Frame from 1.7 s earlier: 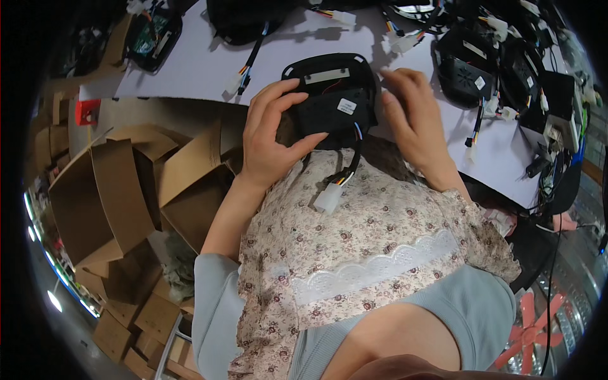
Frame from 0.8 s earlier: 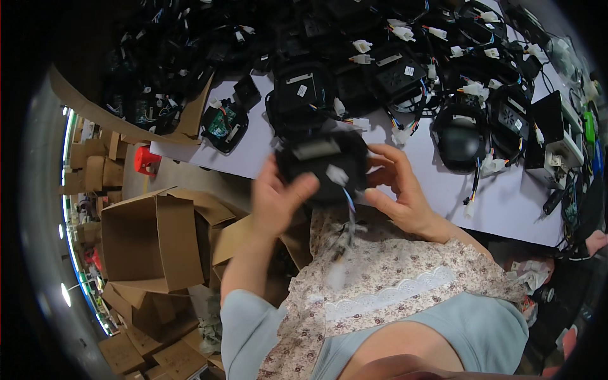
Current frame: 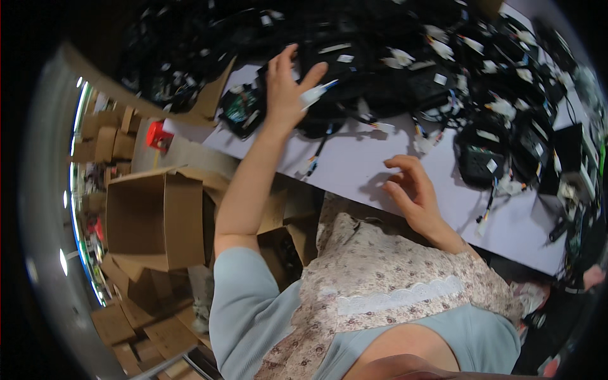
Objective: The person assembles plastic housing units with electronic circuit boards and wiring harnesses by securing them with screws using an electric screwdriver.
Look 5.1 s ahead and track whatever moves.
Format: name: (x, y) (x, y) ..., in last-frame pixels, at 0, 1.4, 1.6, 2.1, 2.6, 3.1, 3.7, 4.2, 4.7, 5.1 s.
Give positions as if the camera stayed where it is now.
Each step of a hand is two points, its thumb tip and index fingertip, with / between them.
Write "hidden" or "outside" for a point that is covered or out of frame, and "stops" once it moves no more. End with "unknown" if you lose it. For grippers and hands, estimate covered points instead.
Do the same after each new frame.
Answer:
black housing with circuit board and wires: (242, 108) (230, 194) (234, 202) (386, 185) (376, 175) (392, 183) (400, 180) (401, 179) (401, 178) (402, 187)
black vented plastic cover: hidden (279, 70) (248, 105) (436, 178) (437, 175) (421, 182) (401, 175) (399, 175) (394, 176) (393, 192)
left hand: (323, 69)/(294, 47) (221, 219)/(222, 209) (225, 234)/(224, 220) (378, 203)/(378, 195) (368, 201)/(374, 196) (390, 197)/(390, 190) (384, 215)/(387, 210) (383, 214)/(382, 205) (385, 212)/(379, 199) (389, 229)/(379, 175)
right hand: (389, 188)/(387, 166) (272, 111)/(274, 106) (259, 146)/(252, 135) (429, 203)/(444, 178) (442, 199)/(453, 177) (435, 212)/(427, 184) (398, 211)/(407, 183) (394, 214)/(402, 186) (395, 219)/(397, 194) (403, 224)/(399, 202)

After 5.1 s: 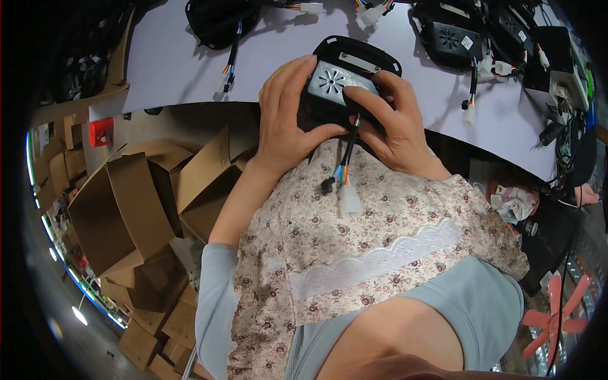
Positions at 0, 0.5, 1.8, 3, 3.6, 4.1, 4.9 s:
black housing with circuit board and wires: (351, 81) (357, 85) (352, 76) outside stops
black vented plastic cover: (342, 88) (344, 101) (349, 97) outside stops
black vented plastic cover: hidden hidden hidden hidden outside (122, 22) (303, 103)
left hand: (345, 131)/(313, 62) (343, 128)/(329, 68) (318, 97)/(303, 58) outside outside (134, 24)/(126, 26) unknown
right hand: (362, 121)/(349, 92) (369, 131)/(352, 106) (367, 107)/(387, 59) (353, 110)/(345, 82) (359, 107)/(352, 88) (346, 107)/(337, 91) (313, 123)/(291, 95)

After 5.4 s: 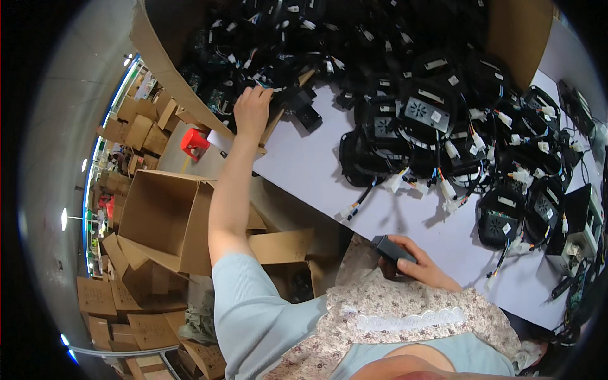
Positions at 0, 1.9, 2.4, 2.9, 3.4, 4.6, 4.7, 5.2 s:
black housing with circuit board and wires: (261, 84) (427, 236) (430, 239) (445, 254) (446, 252) (440, 266) (439, 266) (442, 251)
black vented plastic cover: (392, 251) (424, 232) (425, 235) (439, 254) (441, 255) (436, 270) (436, 271) (435, 261)
left hand: (268, 98)/(271, 94) (402, 257)/(403, 251) (409, 264)/(410, 253) (412, 263)/(429, 234) (419, 261)/(444, 231) (417, 280)/(433, 252) (416, 280)/(433, 252) (417, 270)/(435, 245)
right hand: (398, 264)/(386, 240) (427, 255)/(421, 238) (423, 260)/(425, 236) (439, 277)/(433, 252) (450, 279)/(452, 253) (438, 295)/(446, 267) (437, 295)/(446, 268) (440, 281)/(440, 260)

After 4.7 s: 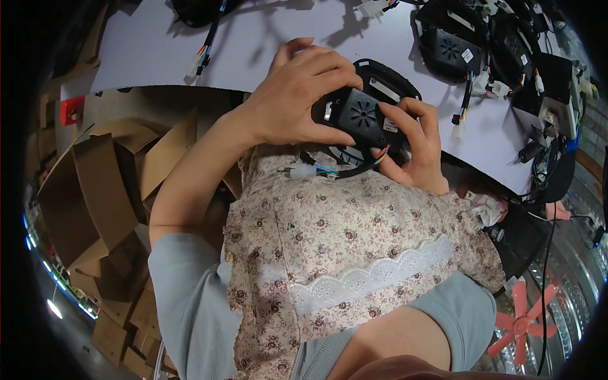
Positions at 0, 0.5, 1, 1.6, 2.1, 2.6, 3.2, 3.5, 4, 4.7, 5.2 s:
black housing with circuit board and wires: (371, 107) (371, 83) (373, 42) (380, 48) stops
black vented plastic cover: (367, 116) (361, 99) (364, 50) (386, 51) stops
black vented plastic cover: hidden hidden outside outside outside hidden hidden hidden hidden (117, 27) (117, 37)
left hand: (339, 133)/(354, 87) (336, 117)/(356, 76) (344, 74)/(355, 27) (150, 6)/(143, 3) outside unknown
right hand: (377, 149)/(382, 109) (376, 129)/(369, 98) (382, 109)/(377, 79) (421, 127)/(415, 108) unknown

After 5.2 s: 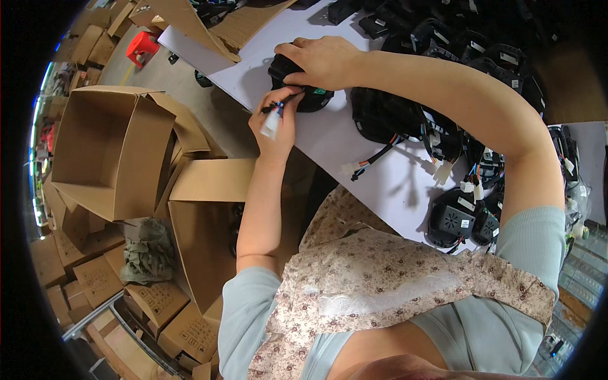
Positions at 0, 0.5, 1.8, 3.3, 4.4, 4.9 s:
black housing with circuit board and wires: (304, 82) (290, 79) (295, 80) (348, 43) stops
black vented plastic cover: (289, 69) (287, 77) (299, 84) (345, 47) stops
black housing with circuit board and wires: hidden hidden hidden outside (226, 51) (276, 94)
black vented plastic cover: (344, 9) hidden hidden outside outside (315, 22)
left hand: (295, 99)/(294, 92) (291, 100)/(287, 96) (298, 103)/(281, 71) outside (198, 72)/(196, 68) (275, 51)/(271, 44)
right hand: (288, 81)/(280, 51) (311, 97)/(280, 73) (327, 86)/(302, 64) outside outside (314, 4)/(315, 21)

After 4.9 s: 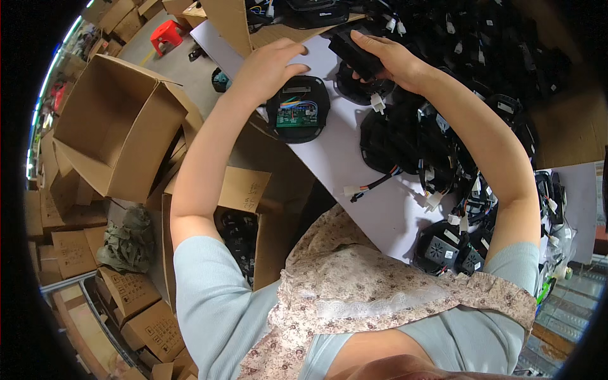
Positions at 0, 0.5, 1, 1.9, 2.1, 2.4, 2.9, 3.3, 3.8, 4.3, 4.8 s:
black housing with circuit board and wires: (299, 108) (307, 107) (310, 103) (291, 125) (296, 121) (291, 117) (311, 120) stops
black vented plastic cover: (356, 54) (337, 66) (314, 86) (278, 101) (283, 104) (280, 100) (302, 106) (306, 118) (309, 125) stops
left hand: (308, 70)/(305, 62) (291, 119)/(291, 110) (292, 116)/(292, 107) (288, 120)/(285, 110) (286, 119)/(285, 110) (282, 117)/(284, 100) (295, 132)/(285, 130) (279, 122)/(281, 119) (280, 122)/(273, 120) (280, 123)/(272, 122) (271, 135)/(272, 118)
right hand: (352, 36)/(346, 51) (340, 62)/(334, 47) (305, 93)/(306, 67) (282, 117)/(281, 95) (290, 132)/(278, 89) (283, 120)/(280, 88) (301, 106)/(297, 80) (323, 119)/(305, 99) (333, 136)/(301, 118) (334, 135)/(300, 118) (330, 139)/(298, 119)

